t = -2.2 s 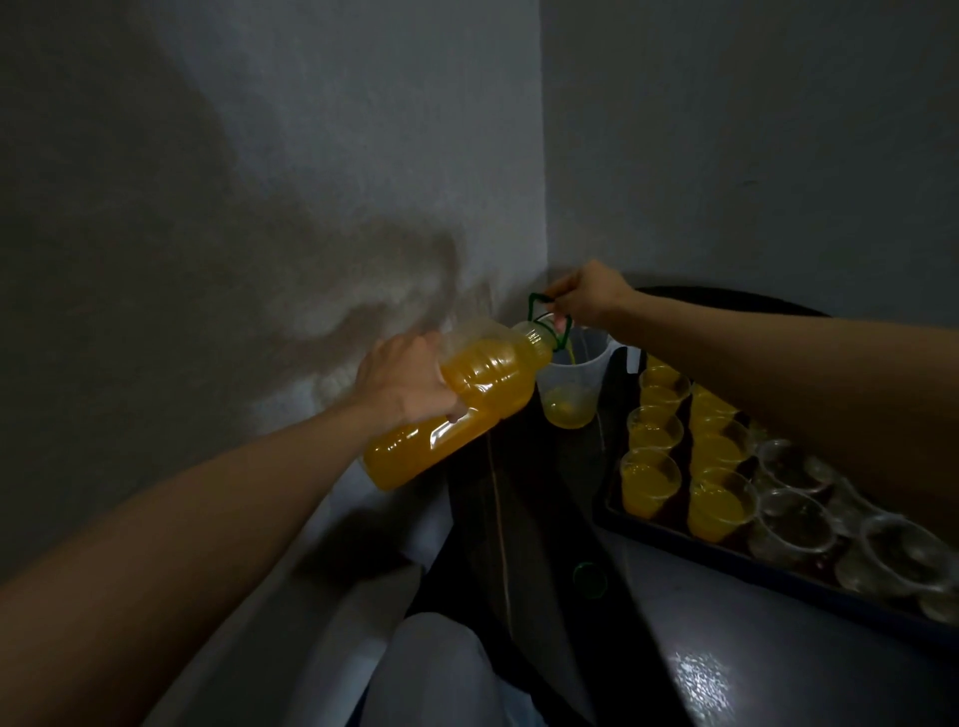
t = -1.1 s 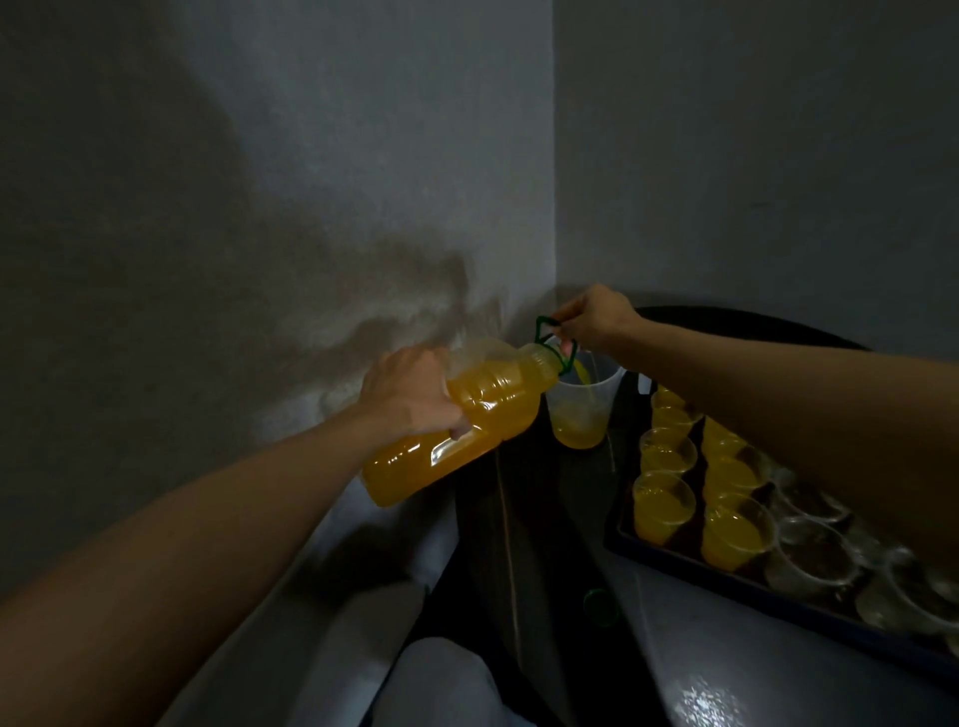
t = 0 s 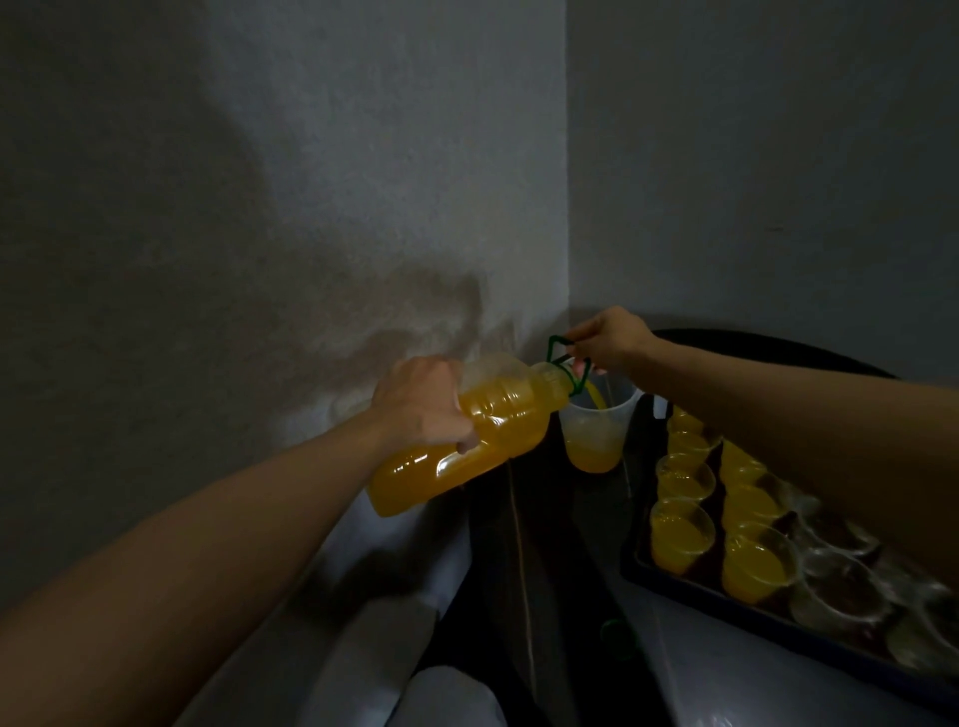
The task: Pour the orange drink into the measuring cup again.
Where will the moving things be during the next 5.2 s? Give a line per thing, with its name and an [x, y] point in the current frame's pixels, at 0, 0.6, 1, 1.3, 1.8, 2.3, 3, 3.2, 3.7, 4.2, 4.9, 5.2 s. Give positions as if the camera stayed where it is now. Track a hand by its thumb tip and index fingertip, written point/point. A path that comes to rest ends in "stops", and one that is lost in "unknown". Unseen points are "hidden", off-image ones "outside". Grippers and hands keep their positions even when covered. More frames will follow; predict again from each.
large clear plastic bottle with green handle: [474, 435] [470, 425] [470, 424] [475, 422] [476, 420] [476, 418] [473, 414] [471, 412] [468, 407] [468, 406] [480, 408] [505, 421]
left hand: [474, 449]/[458, 392] [474, 442]/[457, 381] [475, 441]/[459, 383] [481, 443]/[464, 384] [478, 439]/[463, 383] [482, 441]/[465, 381] [478, 432]/[464, 372] [477, 432]/[461, 375] [474, 429]/[455, 377] [473, 427]/[456, 372] [492, 430]/[466, 363] [515, 453]/[476, 389]
right hand: [576, 354]/[567, 348] [577, 352]/[570, 349] [579, 353]/[570, 347] [580, 348]/[573, 346] [580, 347]/[574, 345] [582, 346]/[576, 348] [583, 347]/[576, 344] [583, 346]/[577, 343] [581, 345]/[576, 340] [585, 338]/[581, 335] [598, 311]/[595, 303] [600, 296]/[594, 285]

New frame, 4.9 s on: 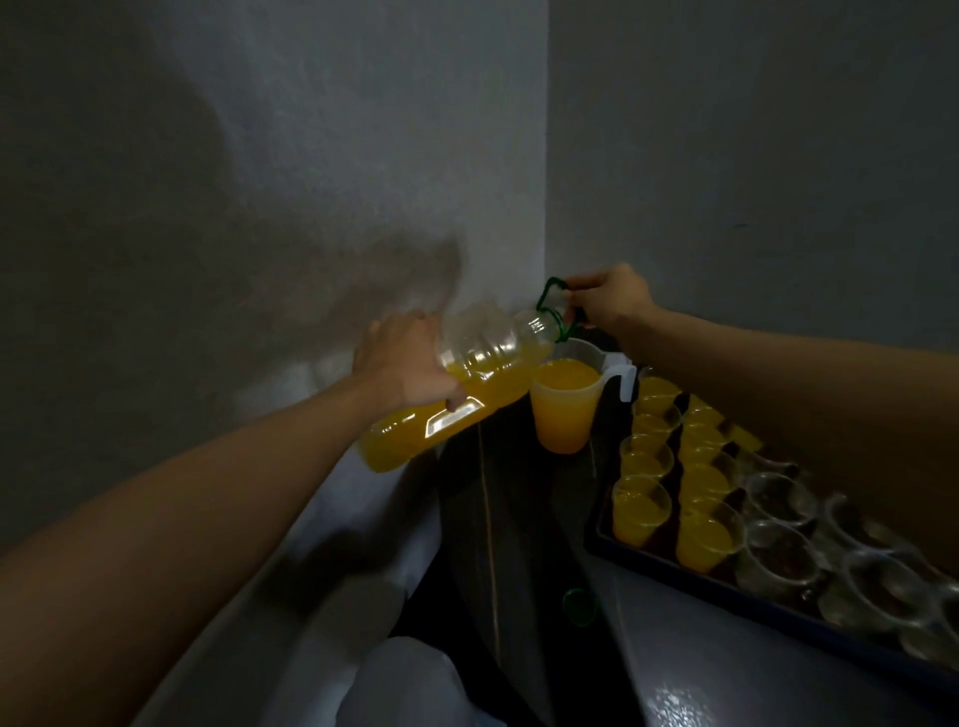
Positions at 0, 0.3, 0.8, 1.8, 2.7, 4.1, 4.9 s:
large clear plastic bottle with green handle: [453, 385] [476, 398] [494, 455] [493, 453] [487, 453] [505, 451] [504, 452]
green bottle cap: [578, 606] [578, 606] [578, 606] hidden [578, 413] [489, 344] [485, 347]
left hand: [464, 406]/[440, 340] [485, 429]/[448, 366] [534, 479]/[458, 442] [520, 527]/[426, 446] [526, 458]/[430, 396] [537, 424]/[469, 384] [533, 420]/[467, 382]
right hand: [571, 292]/[568, 285] [573, 277]/[567, 266] [461, 346]/[464, 339] [513, 537]/[522, 465] [551, 418]/[588, 390] [467, 360]/[486, 341] [483, 356]/[476, 341]

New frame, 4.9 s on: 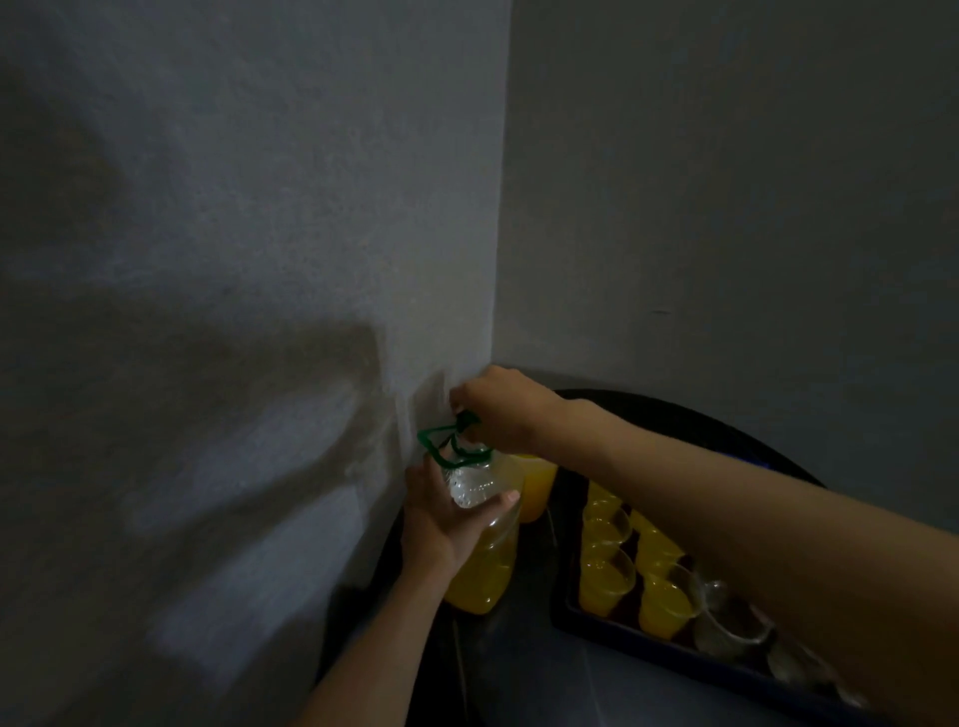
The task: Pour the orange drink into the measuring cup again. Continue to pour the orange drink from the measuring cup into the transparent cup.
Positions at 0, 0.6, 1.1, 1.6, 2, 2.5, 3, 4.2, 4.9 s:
large clear plastic bottle with green handle: [481, 525] [481, 522] [482, 521] [484, 520] [485, 521] [481, 521] [481, 526] [462, 508] [462, 508]
green bottle cap: [468, 418] [473, 419] [474, 420] [473, 419] [471, 419] [473, 423] [485, 428] stops
clear plastic measuring cup: [533, 483] [533, 483] [533, 483] [533, 483] [533, 483] [533, 483] [533, 483] [528, 457] [527, 455]
left hand: [514, 491]/[438, 452] [517, 493]/[438, 450] [521, 491]/[444, 451] [519, 490]/[435, 447] [518, 487]/[438, 448] [524, 490]/[440, 459] [523, 498]/[441, 457] [567, 494]/[512, 479] [576, 488]/[492, 471]
right hand: [467, 427]/[458, 413] [479, 431]/[448, 416] [450, 443]/[465, 405] [438, 436]/[475, 414] [451, 427]/[470, 419] [449, 422]/[473, 416] [577, 509]/[587, 449] [568, 410]/[567, 429] [547, 419]/[548, 430]

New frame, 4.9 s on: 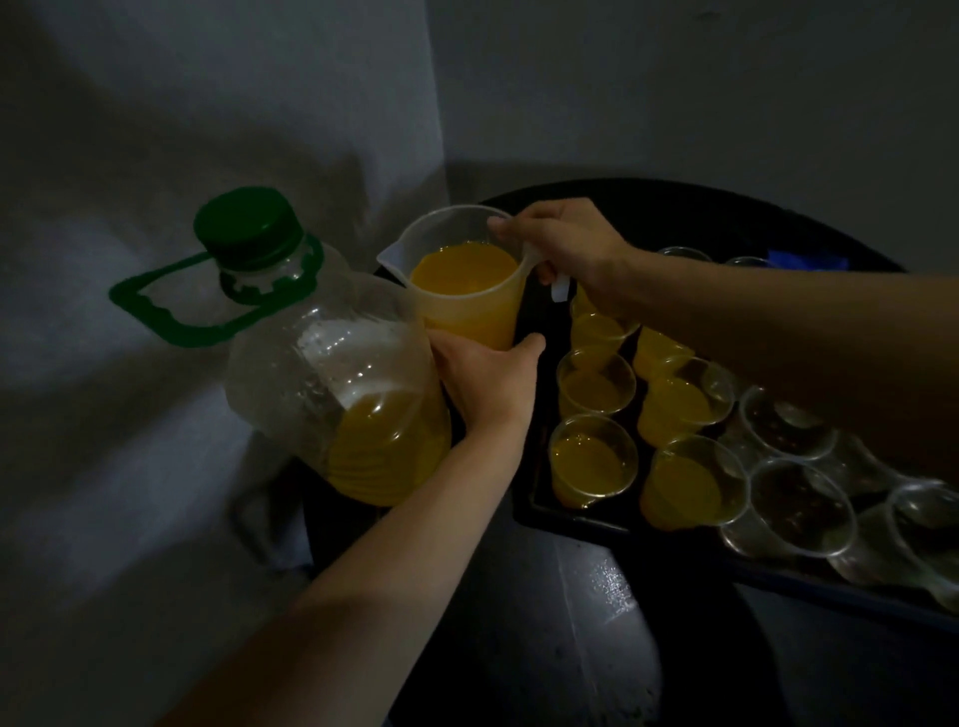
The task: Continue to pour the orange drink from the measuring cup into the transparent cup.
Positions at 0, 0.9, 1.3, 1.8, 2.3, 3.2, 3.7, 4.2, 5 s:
clear plastic measuring cup: [468, 285] [502, 170] [757, 7] outside outside outside outside outside outside
left hand: [547, 329]/[415, 315] [584, 195]/[418, 185] outside outside outside outside outside outside outside
right hand: [495, 219]/[501, 240] [562, 97]/[574, 114] outside outside outside outside outside outside outside

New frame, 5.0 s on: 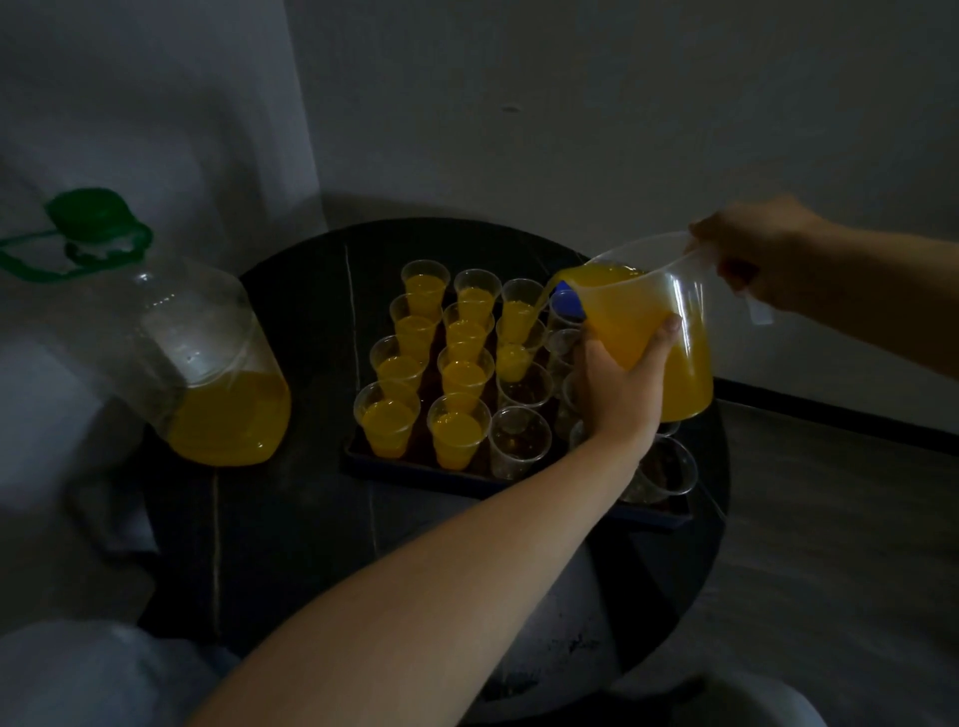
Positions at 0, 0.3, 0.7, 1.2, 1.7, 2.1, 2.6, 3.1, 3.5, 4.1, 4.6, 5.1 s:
clear plastic measuring cup: [644, 324] [648, 322] [645, 323] [645, 324] [640, 322] [640, 322] [638, 310] [653, 348] [658, 369] [659, 389] [668, 390] [669, 391]
left hand: [691, 321]/[616, 313] [692, 317]/[617, 315] [689, 318]/[614, 314] [678, 321]/[620, 321] [670, 320]/[609, 318] [668, 322]/[609, 312] [679, 317]/[598, 293] [700, 362]/[609, 326] [710, 389]/[606, 349] [732, 409]/[609, 365] [728, 403]/[624, 375] [720, 404]/[629, 376]
right hand: [697, 231]/[702, 246] [694, 228]/[694, 247] [701, 229]/[708, 248] [697, 235]/[697, 250] [675, 229]/[686, 236] [691, 222]/[697, 236] [700, 209]/[695, 233] [720, 239]/[711, 272] [722, 256]/[717, 288] [707, 270]/[707, 298] [712, 272]/[713, 301] [717, 275]/[717, 304]

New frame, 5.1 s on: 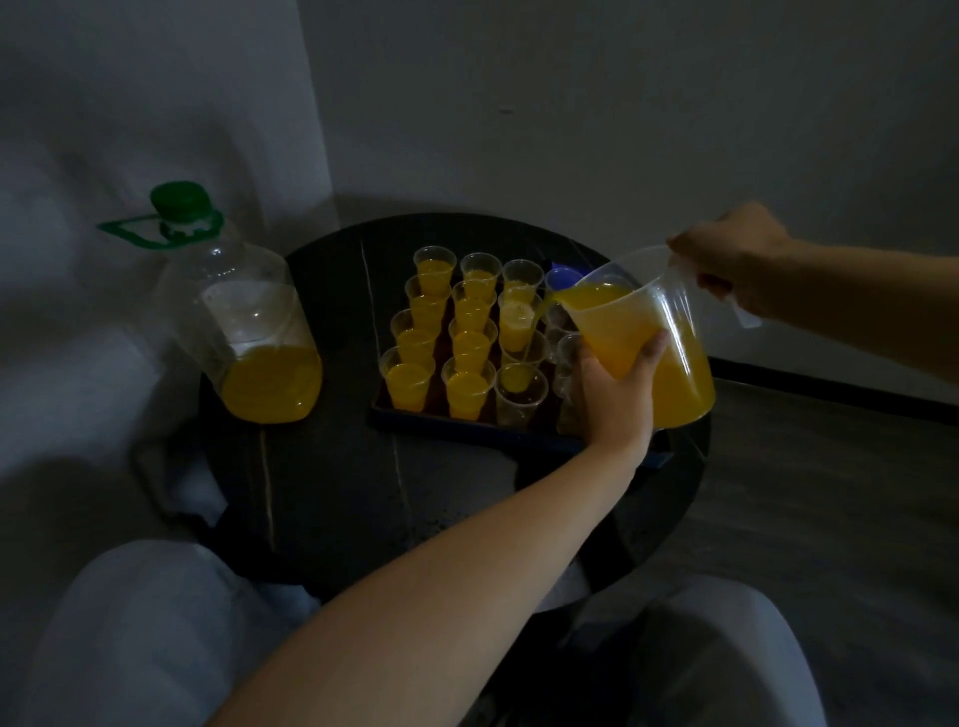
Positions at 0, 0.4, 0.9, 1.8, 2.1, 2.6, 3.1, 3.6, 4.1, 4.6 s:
clear plastic measuring cup: [640, 334] [641, 335] [640, 335] [639, 335] [637, 331] [635, 331] [631, 330] [621, 318] [618, 348] [626, 375]
left hand: [674, 332]/[608, 326] [665, 338]/[611, 331] [676, 328]/[611, 331] [664, 337]/[606, 329] [668, 327]/[610, 327] [662, 329]/[607, 326] [655, 328]/[601, 322] [654, 322]/[584, 306] [666, 351]/[577, 327] [657, 380]/[581, 355]
right hand: [674, 236]/[677, 261] [673, 235]/[676, 264] [672, 238]/[677, 264] [668, 237]/[674, 264] [669, 235]/[673, 260] [667, 233]/[673, 258] [663, 231]/[668, 256] [665, 226]/[665, 248] [662, 250]/[663, 277] [659, 271]/[664, 295]

